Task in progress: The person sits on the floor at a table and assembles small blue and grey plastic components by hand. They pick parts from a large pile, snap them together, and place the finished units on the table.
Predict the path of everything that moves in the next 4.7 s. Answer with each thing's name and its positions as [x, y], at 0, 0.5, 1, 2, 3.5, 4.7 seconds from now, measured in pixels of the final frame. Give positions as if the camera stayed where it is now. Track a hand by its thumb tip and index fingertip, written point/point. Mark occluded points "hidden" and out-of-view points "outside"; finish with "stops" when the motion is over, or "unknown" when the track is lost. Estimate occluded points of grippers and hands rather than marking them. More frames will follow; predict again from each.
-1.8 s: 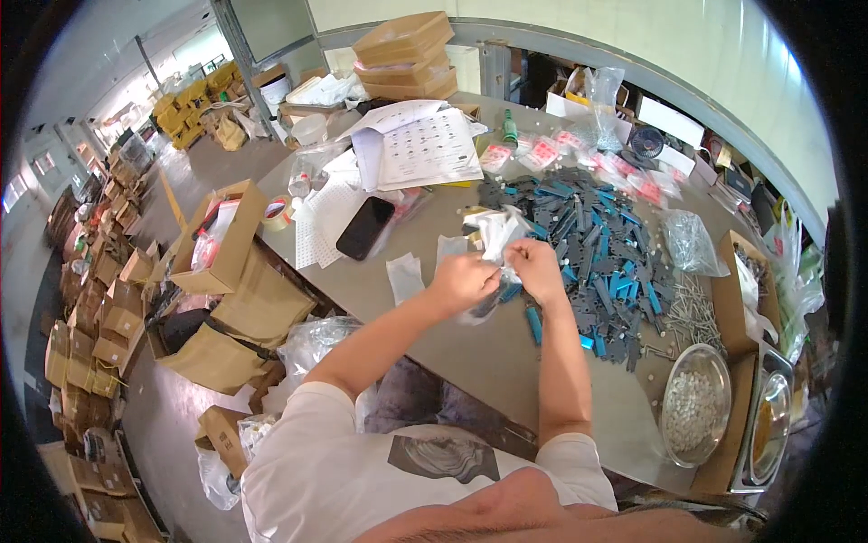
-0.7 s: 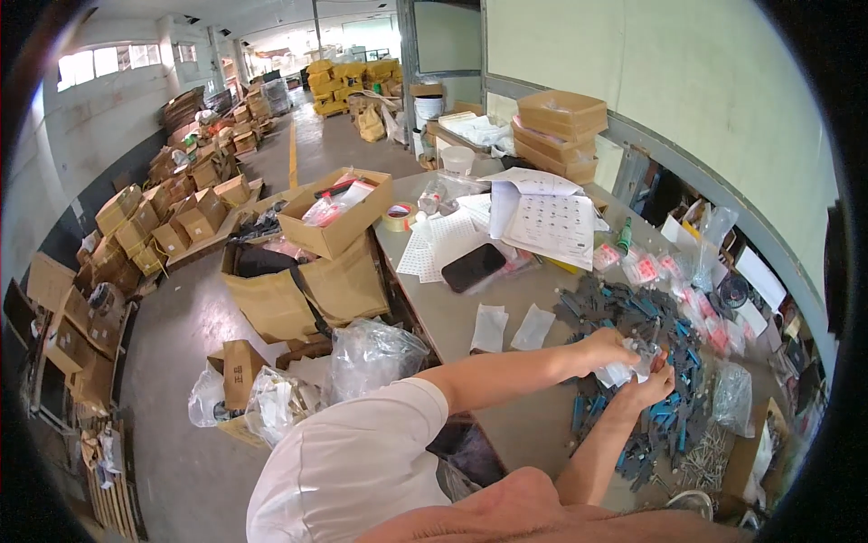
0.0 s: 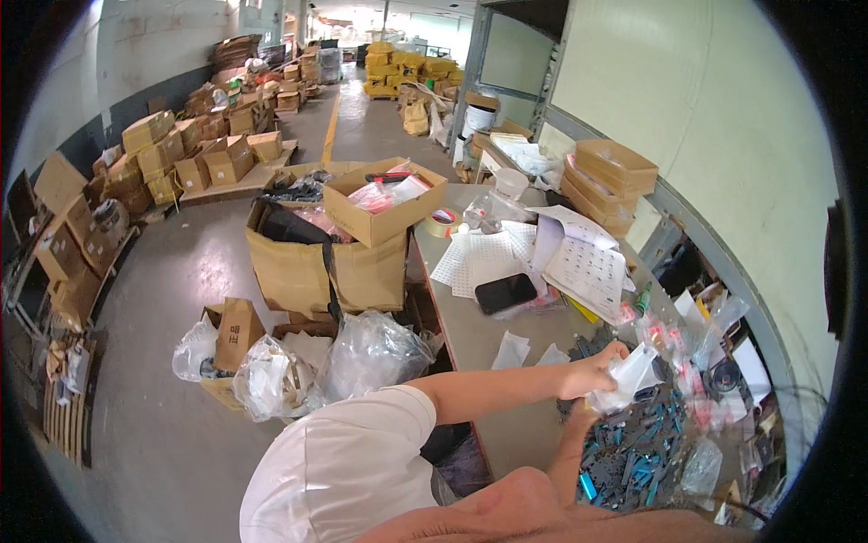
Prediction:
bunch of small plastic bags with yellow header cards: [624, 377] [583, 356] [570, 341] [613, 367] [620, 340] [583, 359]
left hand: [612, 388]/[625, 357] [565, 375]/[578, 376] [557, 366]/[563, 360] [593, 401]/[583, 398] [603, 348]/[611, 339] [560, 389]/[549, 377]
right hand: [602, 383]/[602, 383] [533, 392]/[540, 379] [544, 394]/[551, 386] [617, 384]/[613, 392] [627, 397]/[626, 397] [571, 382]/[582, 372]

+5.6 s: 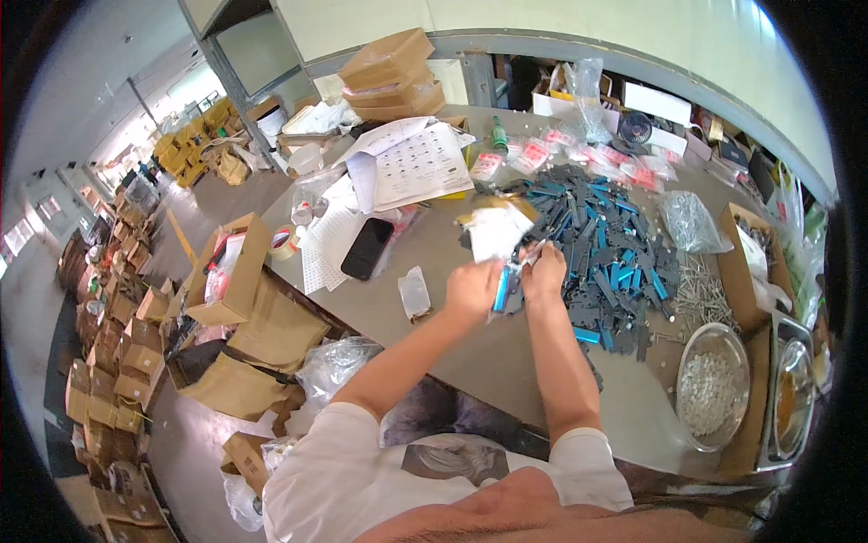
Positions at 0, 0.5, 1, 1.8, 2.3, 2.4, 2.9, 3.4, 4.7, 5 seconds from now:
bunch of small plastic bags with yellow header cards: [496, 231] [509, 272] [467, 247] [381, 250] [376, 265] [393, 264] [460, 298] [466, 275] [563, 259] [558, 252]
small translucent parts bag: [414, 293] [414, 293] [418, 293] [426, 293] [412, 308] [421, 318] [456, 330] [465, 342] hidden hidden
left hand: [501, 268]/[493, 273] [510, 272]/[511, 277] [450, 256]/[443, 256] [396, 295]/[399, 278] [410, 319]/[404, 289] [425, 326]/[418, 296] [465, 345]/[450, 338] [480, 318]/[467, 319] [573, 221]/[576, 238] [563, 250]/[565, 249]
right hand: [549, 243]/[540, 242] [576, 245]/[571, 246] [570, 232]/[565, 238] [429, 309]/[429, 294] [428, 317]/[423, 300] [432, 322]/[425, 306] [475, 321]/[461, 306] [475, 306]/[476, 304] [599, 237]/[607, 232] [604, 233]/[604, 237]

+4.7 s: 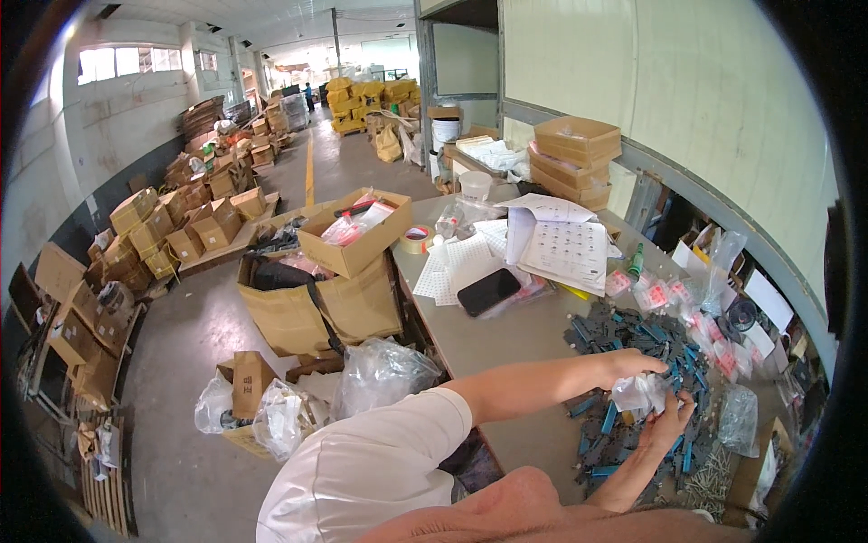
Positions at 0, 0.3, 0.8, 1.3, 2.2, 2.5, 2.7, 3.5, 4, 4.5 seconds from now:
bunch of small plastic bags with yellow header cards: [639, 392] [640, 384] [595, 345] [386, 342] [323, 415] [319, 418] [298, 417] [297, 411] hidden hidden
left hand: [663, 366]/[657, 381] [643, 386]/[644, 385] [592, 399]/[600, 383] [407, 390]/[405, 369] [342, 427]/[341, 423] [333, 440]/[335, 436] [319, 443]/[324, 428] [409, 449]/[414, 439] [422, 453]/[420, 451] [389, 449]/[386, 436]
right hand: [672, 391]/[679, 390] [680, 388]/[677, 392] [622, 395]/[632, 352] [520, 397]/[535, 369] [494, 403]/[521, 390] [489, 406]/[512, 395] [485, 400]/[506, 388] [488, 470]/[494, 460] [477, 502]/[479, 501] [505, 519]/[509, 515]

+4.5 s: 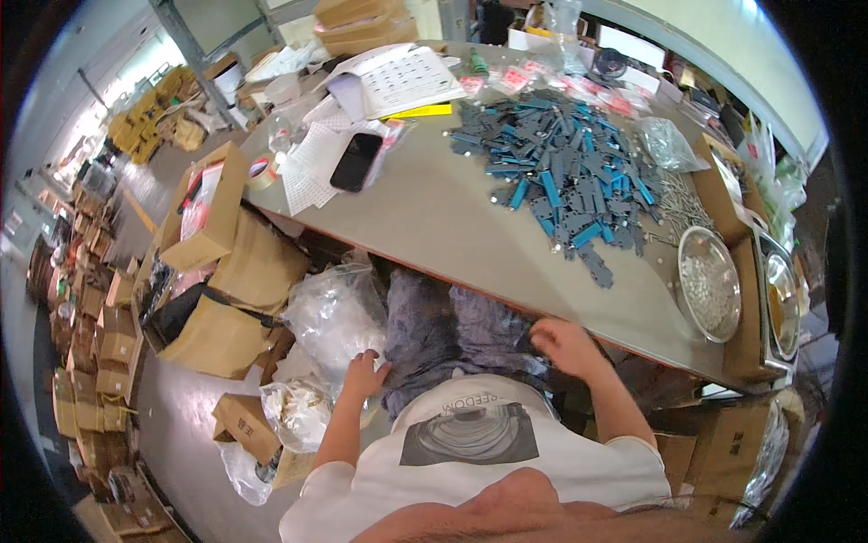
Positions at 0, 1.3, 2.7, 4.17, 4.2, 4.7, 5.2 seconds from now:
blue and grey plastic latch: hidden hidden hidden [517, 195] [517, 195] [517, 202] [526, 172]
left hand: [391, 365]/[378, 357] [461, 180]/[463, 176] [444, 141]/[438, 140] [512, 210]/[510, 196] [506, 210]/[504, 195] [499, 214]/[495, 200] [475, 194]/[477, 189]
right hand: [539, 338]/[539, 333] [550, 269]/[543, 260] [508, 189]/[505, 185] [703, 250]/[705, 247] [712, 251]/[722, 251] [539, 220]/[533, 205] [516, 176]/[515, 169]

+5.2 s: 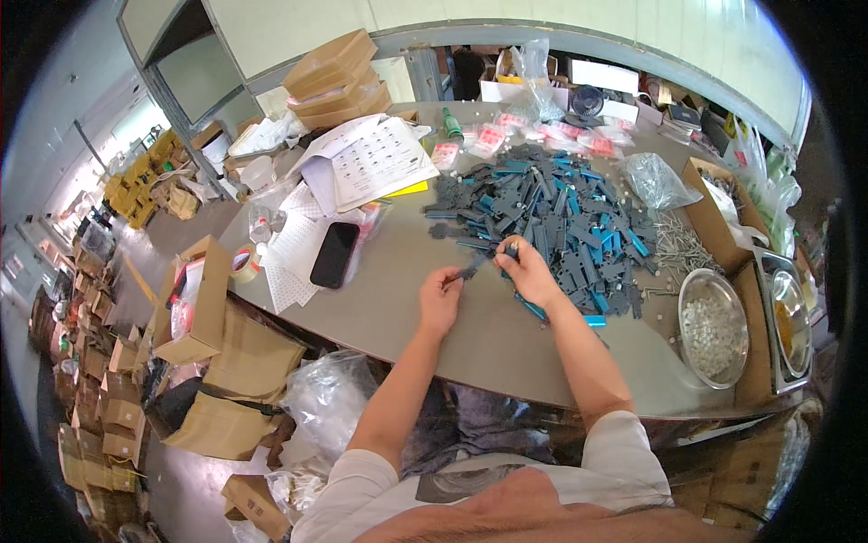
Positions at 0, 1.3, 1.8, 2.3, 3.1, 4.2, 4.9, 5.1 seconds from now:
blue and grey plastic latch: [507, 255] [463, 283] [455, 278] [383, 259] stops
blue and grey plastic latch: hidden hidden hidden [536, 248] [500, 267] [498, 271] [493, 271] [490, 270]
left hand: [458, 280]/[460, 274] [448, 275]/[450, 271] [432, 266]/[435, 266] [517, 291]/[511, 271] [474, 272]/[481, 258] [496, 284]/[494, 258] [489, 282]/[490, 264] [485, 281]/[486, 264]
right hand: [498, 259]/[497, 252] [472, 283]/[483, 282] [479, 280]/[496, 281] [529, 260]/[545, 248] [501, 269]/[507, 257] [502, 273]/[506, 249] [508, 275]/[517, 269] [506, 274]/[511, 268]

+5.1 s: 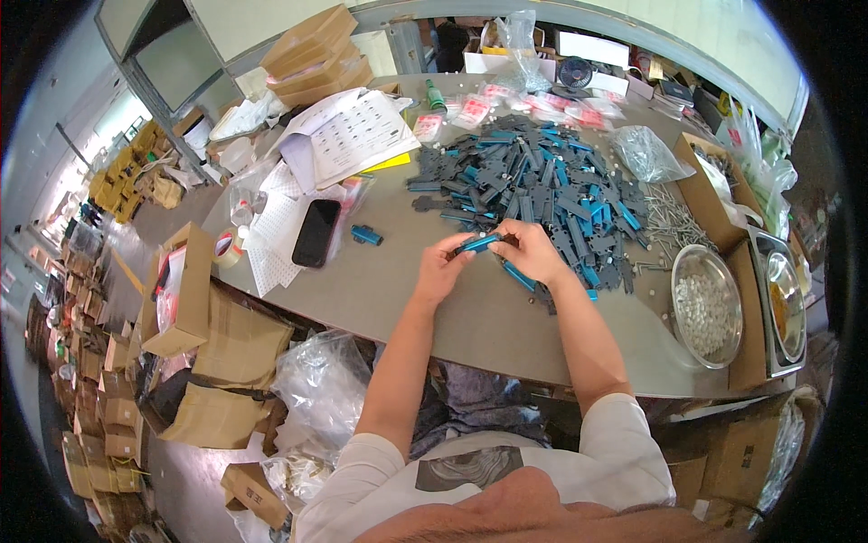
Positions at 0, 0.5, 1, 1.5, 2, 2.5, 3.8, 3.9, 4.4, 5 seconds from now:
blue and grey plastic latch: [479, 243] [412, 240] [396, 254] stops
blue and grey plastic latch: [518, 276] [518, 276] [523, 277] [500, 276] [509, 271] [514, 264] [377, 214] stops
blue and grey plastic latch: hidden hidden hidden hidden hidden hidden [477, 221] [472, 224] [515, 264] [520, 268]
left hand: [474, 254]/[475, 237] [425, 242]/[416, 227] [513, 282]/[521, 266] [487, 257]/[496, 260] [489, 261]/[504, 258] [499, 272]/[507, 257] [460, 228]/[462, 212] [462, 234]/[463, 217] [513, 273]/[510, 264] [514, 278]/[507, 272]
right hand: [495, 247]/[501, 241] [556, 283]/[545, 272] [566, 270]/[566, 262] [518, 282]/[513, 268] [520, 279]/[518, 264] [532, 264]/[540, 245] [555, 270]/[554, 262] [550, 263]/[552, 253] [540, 247]/[532, 251] [538, 254]/[539, 259]

